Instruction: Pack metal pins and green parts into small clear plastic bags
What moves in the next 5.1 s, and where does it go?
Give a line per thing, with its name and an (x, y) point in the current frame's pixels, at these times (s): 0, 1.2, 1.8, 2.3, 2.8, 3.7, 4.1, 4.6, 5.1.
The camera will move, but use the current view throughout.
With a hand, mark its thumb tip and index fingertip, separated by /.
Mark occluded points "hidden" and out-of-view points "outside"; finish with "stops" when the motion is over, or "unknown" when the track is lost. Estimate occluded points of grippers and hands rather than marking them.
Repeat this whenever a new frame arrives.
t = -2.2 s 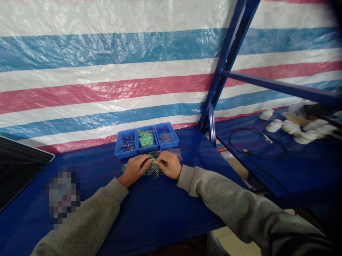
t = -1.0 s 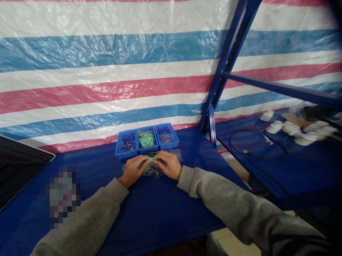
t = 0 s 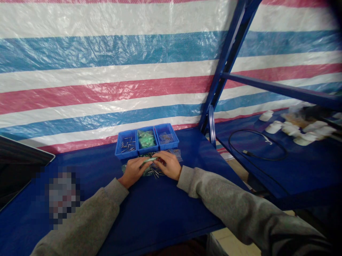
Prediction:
left hand: (150, 164)/(151, 161) (153, 164)/(153, 162) (152, 164)/(153, 162) (152, 165)/(153, 162) (153, 165)/(153, 162) (147, 161)/(147, 154) (148, 162)/(151, 158) (146, 161)/(148, 158) (148, 162)/(148, 156)
right hand: (155, 162)/(152, 159) (155, 163)/(152, 162) (155, 163)/(152, 162) (155, 163)/(152, 161) (156, 163)/(152, 162) (154, 163)/(156, 162) (154, 161)/(157, 164) (155, 163)/(153, 159) (158, 159)/(153, 157)

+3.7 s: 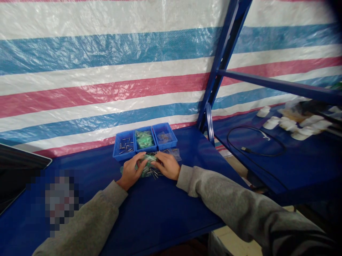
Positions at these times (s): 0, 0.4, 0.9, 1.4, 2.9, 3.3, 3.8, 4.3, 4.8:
small clear bag with green parts: (149, 160) (150, 157) (148, 161) (148, 160) (148, 158) (148, 158) (135, 152) (133, 158) hidden
left hand: (145, 162)/(146, 155) (147, 163)/(149, 158) (144, 162)/(147, 159) (147, 163)/(146, 157) (142, 161)/(144, 155) (141, 161)/(142, 154) (128, 151)/(130, 148) (136, 155)/(138, 152) (147, 164)/(151, 162)
right hand: (153, 163)/(154, 163) (153, 162)/(156, 164) (153, 164)/(151, 160) (157, 160)/(151, 157) (157, 159)/(152, 155) (157, 158)/(152, 156) (156, 161)/(151, 160) (153, 165)/(149, 166) (153, 166)/(150, 167)

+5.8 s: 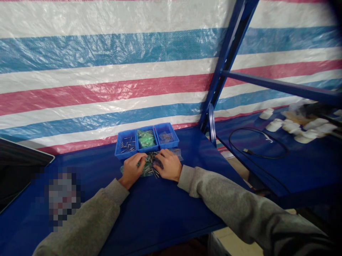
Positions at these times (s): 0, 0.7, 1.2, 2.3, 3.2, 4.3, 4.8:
left hand: (145, 159)/(148, 158) (145, 159)/(148, 158) (146, 159)/(149, 158) (149, 162)/(152, 161) stops
right hand: (154, 167)/(155, 159) (155, 166)/(157, 164) (156, 165)/(157, 165) (154, 172)/(154, 171) stops

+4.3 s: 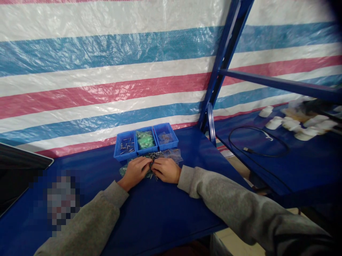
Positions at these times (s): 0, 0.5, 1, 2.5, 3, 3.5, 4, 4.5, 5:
right hand: (153, 170)/(153, 171) (153, 172)/(153, 171) (153, 171)/(153, 171) (154, 170)/(154, 171) (154, 170)/(154, 171) (154, 169)/(154, 170) (153, 172)/(153, 170) (151, 174)/(153, 171) (151, 182)/(153, 173)

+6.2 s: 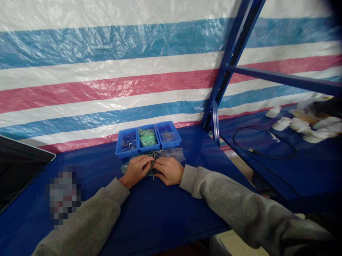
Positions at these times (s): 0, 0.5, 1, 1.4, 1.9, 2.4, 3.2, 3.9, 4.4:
right hand: (156, 176)/(153, 169) (157, 176)/(153, 169) (159, 174)/(154, 169) (159, 174)/(155, 170) (159, 169)/(154, 166) (163, 157)/(159, 156) (159, 159)/(156, 158) (157, 160)/(160, 164) (158, 159)/(156, 159)

